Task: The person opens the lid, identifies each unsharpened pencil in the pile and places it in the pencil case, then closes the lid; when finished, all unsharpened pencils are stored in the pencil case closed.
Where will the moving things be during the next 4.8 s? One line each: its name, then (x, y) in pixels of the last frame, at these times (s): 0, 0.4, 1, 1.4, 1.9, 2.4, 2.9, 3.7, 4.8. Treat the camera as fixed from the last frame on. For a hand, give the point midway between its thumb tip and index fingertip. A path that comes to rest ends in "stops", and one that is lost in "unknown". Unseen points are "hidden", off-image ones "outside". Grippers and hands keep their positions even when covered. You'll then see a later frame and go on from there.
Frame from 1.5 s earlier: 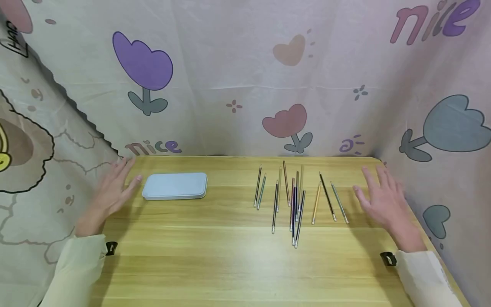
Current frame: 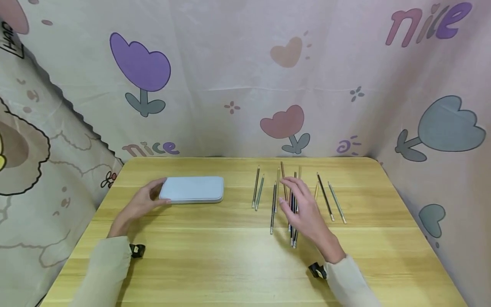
light blue pencil case: (192, 189) (206, 191) (212, 191) stops
left hand: (160, 190) (175, 192) (181, 192) stops
right hand: (275, 190) (249, 195) (218, 198) (212, 199) (211, 201) (211, 202) (210, 200) (209, 197) (209, 194)

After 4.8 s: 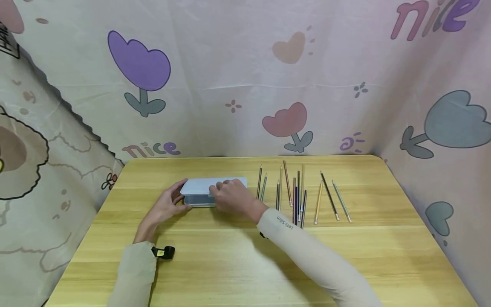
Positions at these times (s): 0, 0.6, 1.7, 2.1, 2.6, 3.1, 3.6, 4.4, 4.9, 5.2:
right hand: (211, 195) (225, 177) (241, 159) (242, 160) (241, 162) (241, 161) (247, 159) (284, 177) (305, 192) (302, 202)

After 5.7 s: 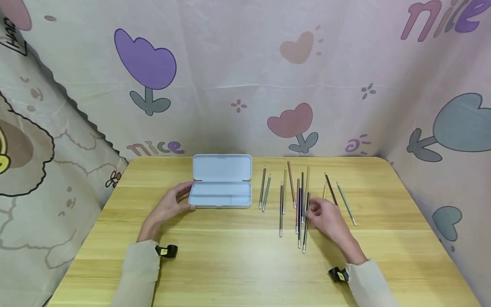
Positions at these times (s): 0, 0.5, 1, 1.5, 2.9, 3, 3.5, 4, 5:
dark blue unsharpened pencil: (306, 223) (306, 223) (310, 222) (318, 219) (293, 195) (289, 194) (270, 192) (250, 188) (243, 186)
right hand: (305, 209) (303, 217) (307, 214) (311, 210) (295, 203) (293, 203) (275, 200) (257, 189) (252, 187)

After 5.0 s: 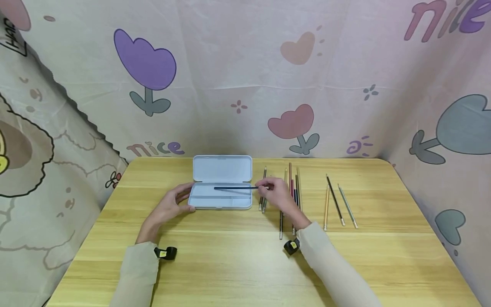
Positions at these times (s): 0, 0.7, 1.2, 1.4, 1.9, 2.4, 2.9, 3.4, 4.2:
dark blue unsharpened pencil: (243, 188) (228, 190) (220, 192) (219, 192) hidden hidden hidden hidden hidden
right hand: (253, 189) (247, 188) (241, 192) (240, 193) (249, 187) (282, 194) (297, 207) (299, 213) (304, 213)

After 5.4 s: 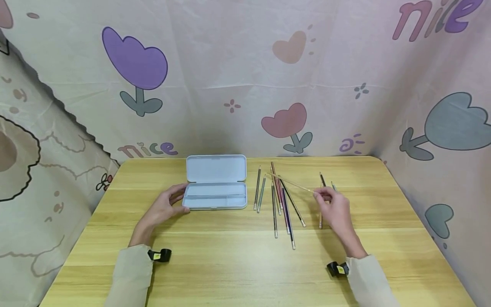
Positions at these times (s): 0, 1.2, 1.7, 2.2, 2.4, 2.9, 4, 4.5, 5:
gold unsharpened pencil: (289, 182) (255, 191) (237, 186) (223, 190) (218, 191) (216, 193) stops
right hand: (312, 195) (280, 190) (259, 184) (243, 186) (239, 188) (236, 192) (251, 190) (278, 201) (298, 217)

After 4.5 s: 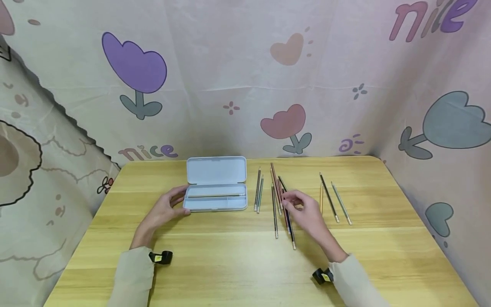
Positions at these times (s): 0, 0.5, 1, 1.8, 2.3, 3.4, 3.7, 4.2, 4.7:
black unsharpened pencil: (292, 201) (292, 201) (292, 201) (289, 192) (274, 191) (242, 190) (233, 188) (222, 189) (218, 192)
right hand: (278, 202) (298, 217) (299, 226) (306, 217) (298, 207) (266, 192) (257, 187) (243, 186) (238, 191)

